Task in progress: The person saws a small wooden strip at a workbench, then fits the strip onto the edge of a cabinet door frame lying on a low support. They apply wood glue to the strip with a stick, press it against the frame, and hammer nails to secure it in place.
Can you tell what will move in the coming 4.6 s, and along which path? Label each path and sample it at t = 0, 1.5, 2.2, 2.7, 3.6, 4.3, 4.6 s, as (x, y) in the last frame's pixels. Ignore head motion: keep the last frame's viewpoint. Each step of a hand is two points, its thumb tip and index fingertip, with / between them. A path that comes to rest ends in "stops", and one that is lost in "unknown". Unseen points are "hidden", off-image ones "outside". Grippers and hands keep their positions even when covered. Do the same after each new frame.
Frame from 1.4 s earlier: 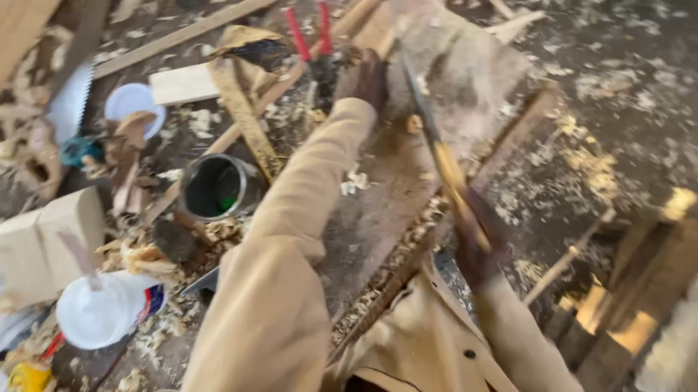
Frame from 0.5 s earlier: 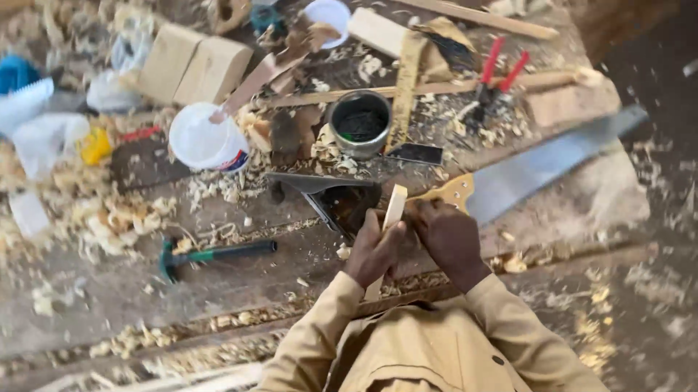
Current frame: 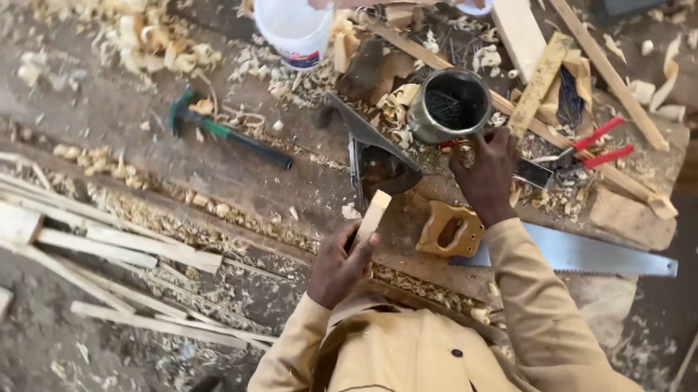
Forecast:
short pale wooden strip: (368, 225) outside outside outside outside outside outside
short red pencil: (449, 145) hidden outside outside hidden hidden hidden
left hand: (377, 234)/(375, 227) outside outside outside outside outside outside
right hand: (452, 157)/(466, 138) outside outside outside outside outside outside

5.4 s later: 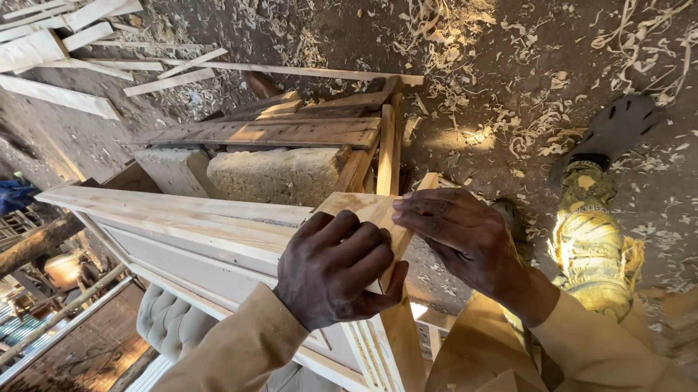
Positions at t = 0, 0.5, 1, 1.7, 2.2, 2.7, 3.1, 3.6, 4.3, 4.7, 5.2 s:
short pale wooden strip: (400, 237) (405, 232) (415, 222) (413, 219) (409, 228) (402, 229) (417, 219) (424, 218) (432, 224) (428, 225) (420, 238)
left hand: (404, 257)/(381, 261) (403, 250)/(383, 270) (407, 248)/(390, 264) (412, 239)/(387, 260) (409, 246)/(393, 256) (395, 255)/(377, 270) (399, 251)/(380, 275) (406, 248)/(387, 265) (415, 252)/(396, 260) (402, 254)/(385, 283) (409, 302)/(374, 277)
right hand: (413, 227)/(395, 217) (418, 229)/(399, 219) (427, 212)/(409, 198) (431, 213)/(406, 201) (420, 216)/(404, 205) (412, 223)/(397, 206) (431, 217)/(423, 187) (411, 218)/(397, 201) (405, 215)/(392, 194) (409, 217)/(396, 197) (457, 185)/(435, 176)

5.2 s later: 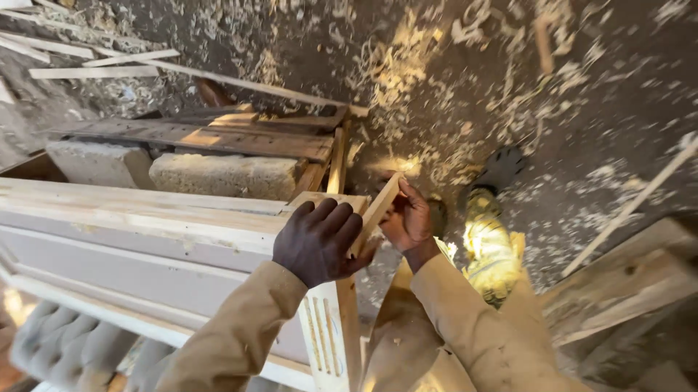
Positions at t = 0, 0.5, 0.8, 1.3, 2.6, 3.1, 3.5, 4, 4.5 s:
short pale wooden strip: (376, 212) (397, 149) (216, 74) hidden hidden hidden hidden hidden hidden
left hand: (375, 242)/(350, 229) (352, 243)/(326, 188) (368, 203)/(359, 173) unknown
right hand: (400, 181)/(385, 175) (477, 60)/(506, 123) unknown

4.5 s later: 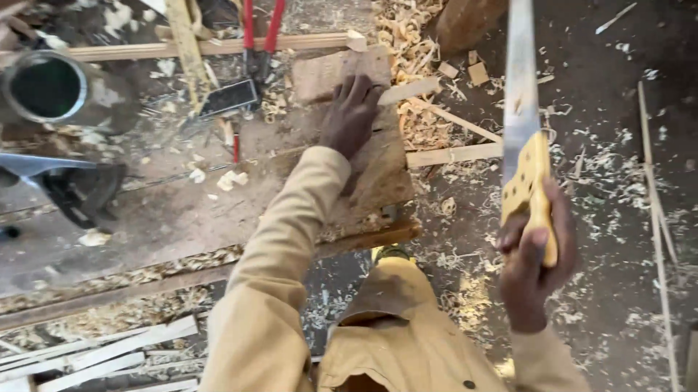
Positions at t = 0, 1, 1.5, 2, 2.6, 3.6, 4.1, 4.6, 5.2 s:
hand saw with yellow wooden handle: (521, 120) (430, 180) (423, 186) (414, 155) (410, 156) (417, 149) (416, 154) (403, 142) (416, 209)
short pale wooden strip: (401, 93) (397, 99) (387, 101) (385, 105) (381, 96) (385, 96) (390, 99) (375, 101) (367, 113)
left hand: (381, 107)/(380, 90) (380, 97)/(396, 85) (378, 99)/(395, 86) (382, 95)/(369, 65) (380, 93)/(370, 60) (381, 96)/(373, 67) (383, 100)/(375, 70) (377, 97)/(369, 67) (380, 111)/(369, 80)
right hand: (541, 231)/(540, 187) (481, 287)/(469, 258) (480, 299)/(473, 270) (462, 238)/(458, 209) (463, 250)/(452, 228) (444, 252)/(445, 233) (446, 256)/(447, 234) (438, 236)/(443, 220) (473, 306)/(443, 291)

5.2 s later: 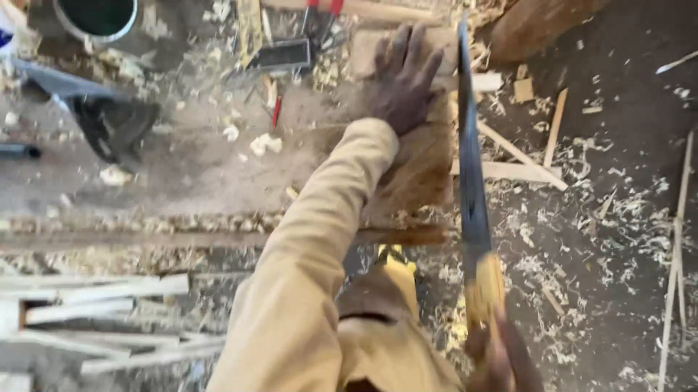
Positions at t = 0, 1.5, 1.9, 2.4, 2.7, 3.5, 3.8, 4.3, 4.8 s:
hand saw with yellow wooden handle: (472, 201) (493, 43) outside outside outside (371, 67) stops
short pale wooden strip: (447, 83) (457, 75) (389, 110) (362, 188) (315, 194) (183, 146) stops
green and black claw hammer: (16, 151) (16, 151) (16, 151) (16, 151) (16, 151) (16, 151) (16, 151) (57, 125) (80, 55)
left hand: (442, 91)/(440, 54) (439, 70)/(453, 34) (445, 104)/(451, 94) (302, 156)/(292, 133) (341, 199)/(335, 162) (234, 105)/(235, 102) (234, 89)/(233, 80) (90, 249)/(95, 239) (102, 192)/(109, 186)
right hand: (508, 318)/(473, 295) (525, 137)/(519, 105) (526, 116)/(527, 71) (348, 129)/(344, 108) (297, 104)/(305, 93) (271, 97)/(278, 91) (92, 85)/(87, 82) outside outside

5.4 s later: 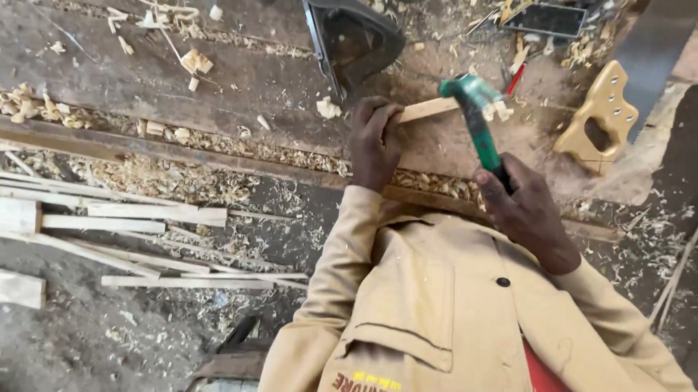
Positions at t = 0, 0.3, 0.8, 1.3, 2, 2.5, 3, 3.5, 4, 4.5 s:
short pale wooden strip: (430, 109) (414, 111) (438, 113) (429, 115) (454, 113) (437, 93) (472, 106) (473, 109) (473, 109) (458, 115)
green and black claw hammer: (483, 139) (479, 144) (465, 149) (467, 142) (449, 139) (542, 165) (547, 166) (537, 161) (529, 156) (506, 151)
small thin nail: hidden hidden (412, 114) (415, 113) (418, 117) (421, 120) hidden hidden hidden (396, 104)
left hand: (397, 111)/(401, 108) (390, 124)/(387, 121) (404, 114)/(408, 110) (400, 121)/(411, 109) (401, 119)/(411, 111) (396, 135)/(402, 132) (419, 110)/(421, 99) (468, 27)/(459, 19) (461, 105)/(463, 86) (444, 103)/(453, 96)
right hand: (481, 169)/(487, 184) (477, 180)/(482, 176) (476, 189)/(475, 146) (477, 186)/(477, 148) (471, 188)/(468, 152) (559, 198)/(562, 161) (572, 203)/(579, 164) (566, 200)/(572, 157) (559, 191)/(564, 152) (530, 194)/(538, 151)

